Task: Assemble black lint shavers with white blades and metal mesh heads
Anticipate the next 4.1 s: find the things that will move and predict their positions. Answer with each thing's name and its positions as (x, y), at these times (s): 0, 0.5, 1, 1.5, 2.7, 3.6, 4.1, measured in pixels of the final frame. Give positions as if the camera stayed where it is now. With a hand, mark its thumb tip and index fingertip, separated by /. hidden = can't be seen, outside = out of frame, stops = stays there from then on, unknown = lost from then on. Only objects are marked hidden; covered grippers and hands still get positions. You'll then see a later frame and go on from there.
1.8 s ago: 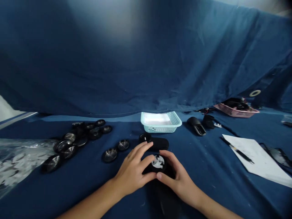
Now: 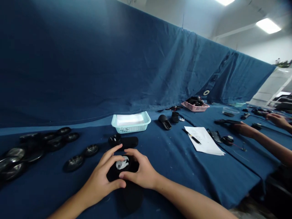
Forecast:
left hand: (127, 184)/(125, 160) (126, 171)/(124, 168) (123, 170)/(125, 164) (120, 171)/(123, 165) (118, 164)/(126, 161) (119, 168)/(125, 166) (117, 164)/(122, 161)

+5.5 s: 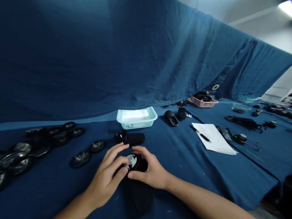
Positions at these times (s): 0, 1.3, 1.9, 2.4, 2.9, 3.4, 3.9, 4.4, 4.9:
black lint shaver body: (138, 186) (138, 188) (138, 187) (139, 187) (139, 186) (139, 186) (139, 186) (140, 183) (139, 194)
white blade rotor: (131, 161) (130, 163) (130, 162) (130, 162) (130, 162) (131, 162) (132, 161) (129, 163) (132, 167)
left hand: (126, 167)/(129, 167) (130, 165)/(134, 164) (129, 166)/(131, 163) (129, 165)/(132, 159) (131, 172)/(135, 167) (128, 171)/(131, 168) (128, 173)/(132, 167) (124, 174)/(130, 168) (128, 174)/(136, 168)
right hand: (128, 181)/(132, 149) (128, 181)/(131, 151) (128, 180)/(132, 150) (128, 180)/(132, 150) (128, 181)/(131, 150) (192, 121)/(197, 114) (161, 136)/(161, 142) (132, 183)/(131, 150) (131, 188)/(132, 154)

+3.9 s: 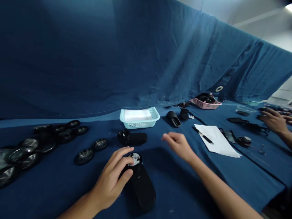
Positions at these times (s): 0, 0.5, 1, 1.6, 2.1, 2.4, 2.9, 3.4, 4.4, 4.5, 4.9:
black lint shaver body: (142, 182) (142, 181) (141, 191) (140, 191) (139, 191) (137, 190) (125, 191) (120, 202) (115, 209) (116, 208) (119, 205)
white blade rotor: (134, 159) (132, 161) (134, 165) (133, 165) (134, 165) (135, 163) (124, 164) hidden hidden hidden (117, 173)
black-rimmed metal mesh head: (100, 145) (100, 145) (100, 145) (100, 145) (100, 145) (101, 147) (99, 164) (114, 168) (115, 173) (112, 169) (98, 159)
left hand: (131, 170)/(135, 165) (127, 171)/(132, 166) (131, 171)/(139, 166) (129, 175)/(137, 170) (110, 143)/(108, 135) (106, 151)/(109, 137) (111, 166)/(111, 156) (119, 174)/(111, 171) (118, 186)/(119, 159) (113, 179)/(114, 157) (86, 153)/(102, 149)
right hand: (164, 135)/(163, 141) (134, 181)/(133, 149) (133, 185)/(134, 153) (133, 185)/(134, 153) (133, 183)/(136, 152) (133, 179)/(135, 152) (120, 182)/(129, 145) (115, 190)/(118, 157) (113, 190)/(117, 159) (114, 191)/(118, 159) (116, 192)/(115, 169)

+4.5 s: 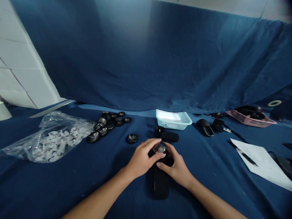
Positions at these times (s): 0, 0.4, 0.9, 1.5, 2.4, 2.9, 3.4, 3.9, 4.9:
black-rimmed metal mesh head: (159, 148) (145, 140) (146, 143) stops
left hand: (162, 154)/(162, 139) (142, 132)/(148, 133) (148, 148)/(146, 146) (139, 137)/(140, 138) (153, 149)/(156, 145) (160, 165)/(160, 144) (160, 164)/(160, 144) (159, 163)/(158, 143) (161, 165)/(159, 144)
right hand: (159, 163)/(162, 143) (161, 164)/(160, 149) (163, 162)/(164, 155) (162, 163)/(160, 152) (165, 163)/(159, 152) (165, 165)/(163, 154) (164, 166)/(157, 152) (164, 164)/(159, 151) (166, 160)/(162, 152)

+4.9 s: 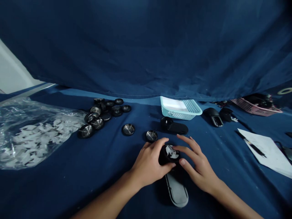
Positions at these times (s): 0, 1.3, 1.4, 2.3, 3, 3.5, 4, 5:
black lint shaver body: (174, 177) (175, 176) (175, 176) (176, 176) (175, 176) (173, 175) (165, 173) (161, 181)
white blade rotor: (172, 152) (174, 153) (174, 153) (174, 152) (172, 151) (170, 151) (163, 150) (158, 155)
black-rimmed metal mesh head: (151, 136) (151, 136) (151, 136) (151, 136) (151, 136) (151, 136) (154, 136) (162, 139)
left hand: (173, 165)/(169, 140) (171, 165)/(172, 142) (172, 164)/(172, 143) (172, 166)/(171, 144) (171, 164)/(170, 142) (169, 164)/(168, 141) (165, 167)/(161, 140) (161, 177)/(160, 153)
right hand: (178, 160)/(174, 149) (180, 168)/(173, 154) (178, 165)/(172, 152) (181, 157)/(174, 149) (179, 165)/(172, 155) (178, 164)/(170, 152) (161, 125)/(160, 122) (163, 145)/(167, 140)

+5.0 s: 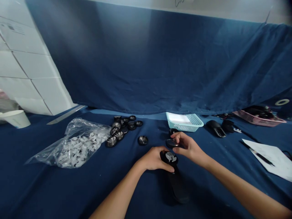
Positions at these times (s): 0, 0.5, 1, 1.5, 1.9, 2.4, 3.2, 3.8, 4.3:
black lint shaver body: (175, 178) (176, 177) (174, 178) (173, 177) (172, 175) (171, 174) (175, 168) (185, 159) (186, 155)
black-rimmed metal mesh head: (172, 143) (171, 154) (172, 155) (172, 154) (174, 153) (172, 153) (179, 153) (171, 148) (174, 148)
left hand: (175, 174)/(172, 156) (175, 174)/(173, 153) (173, 166)/(171, 144) (177, 165)/(177, 148) (179, 167)/(176, 146) (178, 164)/(174, 144) (188, 165)/(176, 144) (180, 157)/(172, 140) (181, 155)/(174, 143)
right hand: (173, 147)/(176, 143) (174, 164)/(166, 149) (176, 168)/(174, 143) (173, 167)/(174, 145) (173, 166)/(176, 146) (173, 163)/(175, 146) (178, 164)/(185, 144) (186, 150)/(178, 146) (184, 155)/(182, 142)

